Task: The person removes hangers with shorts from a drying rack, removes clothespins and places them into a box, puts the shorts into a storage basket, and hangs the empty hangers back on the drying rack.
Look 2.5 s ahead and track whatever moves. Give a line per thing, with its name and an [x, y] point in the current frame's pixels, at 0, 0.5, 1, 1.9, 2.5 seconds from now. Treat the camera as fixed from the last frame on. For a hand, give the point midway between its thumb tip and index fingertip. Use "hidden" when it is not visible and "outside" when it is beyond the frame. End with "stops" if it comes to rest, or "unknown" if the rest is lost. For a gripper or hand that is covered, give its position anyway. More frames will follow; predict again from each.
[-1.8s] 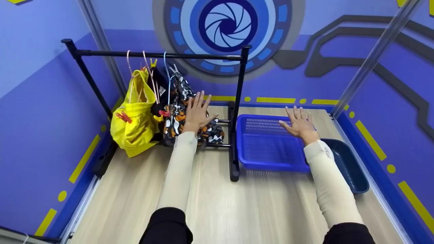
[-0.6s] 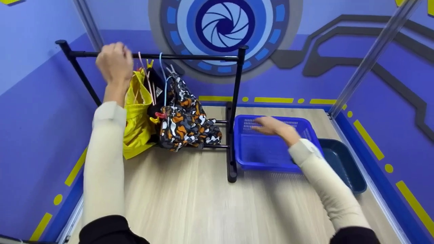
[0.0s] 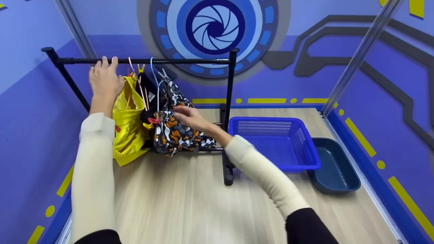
orange, grey and white camouflage shorts: [178, 125] [176, 131] [188, 130] [209, 119] [254, 116]
light blue wire hanger: [158, 89] [159, 90] [164, 77] [230, 82] [291, 64]
red clothespin: [154, 121] [154, 121] [171, 111] hidden hidden
grey clothespin: [163, 74] [163, 74] [157, 70] [171, 88] [227, 73]
right hand: [177, 115] [162, 108] [171, 101] [258, 90] [315, 70]

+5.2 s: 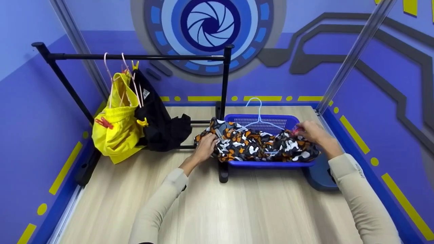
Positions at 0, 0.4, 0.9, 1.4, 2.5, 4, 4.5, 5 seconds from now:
red clothespin: [296, 131] [296, 126] [315, 118] [324, 162] [323, 169] stops
grey clothespin: [219, 134] [219, 134] [219, 134] [219, 134] [222, 137] [294, 103] [320, 147] hidden
right hand: [297, 133] [296, 128] [316, 122] [329, 164] [259, 129] [297, 107] [325, 149] [323, 163]

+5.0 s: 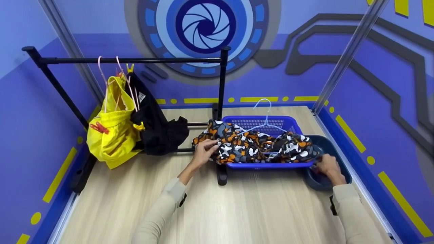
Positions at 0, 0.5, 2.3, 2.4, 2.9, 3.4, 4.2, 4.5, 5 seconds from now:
light blue wire hanger: [266, 130] hidden [261, 127] [261, 128] [266, 128] [281, 123] [299, 113] [282, 121] [286, 96]
left hand: [221, 146] [222, 144] [232, 141] [230, 143] [223, 147] [219, 145] [221, 149] [199, 116] [144, 67]

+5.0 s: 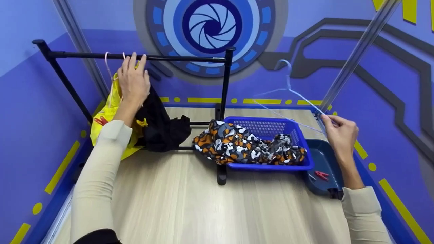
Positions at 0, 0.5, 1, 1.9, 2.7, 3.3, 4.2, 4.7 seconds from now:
orange, grey and white camouflage shorts: [248, 147] [248, 147] [248, 147] [248, 147] [249, 148] [250, 148] [266, 122] [282, 95]
light blue wire hanger: [289, 99] [256, 108] [210, 83] [181, 91] stops
left hand: [149, 64] [147, 64] [147, 64] [146, 65] [146, 66] [229, 137] [244, 89] [275, 45]
right hand: [324, 118] [296, 115] [242, 106] [205, 123] unknown

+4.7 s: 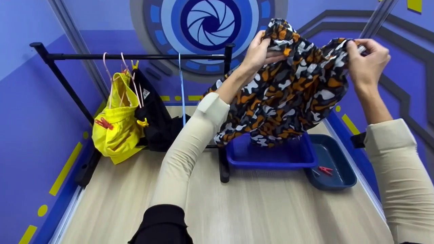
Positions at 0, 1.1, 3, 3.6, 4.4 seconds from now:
orange, grey and white camouflage shorts: [283, 91] [260, 142] hidden [260, 137] [260, 137]
black garment: [158, 123] [158, 123] [158, 123] [158, 123] [157, 109]
pink wire hanger: [135, 85] [135, 85] [135, 85] [135, 85] [129, 71]
left hand: [275, 39] [234, 135] [103, 60] [102, 63] [103, 64]
right hand: [351, 44] [295, 137] unknown

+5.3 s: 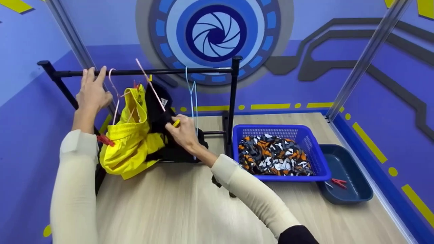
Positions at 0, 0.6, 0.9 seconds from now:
black garment: [170, 132] [184, 138] [200, 133]
pink wire hanger: [154, 91] [165, 100] [186, 92]
yellow clothespin: [176, 123] [202, 130] [236, 117]
yellow clothespin: [149, 79] [147, 83] [160, 80]
right hand: [174, 129] [194, 133] [219, 125]

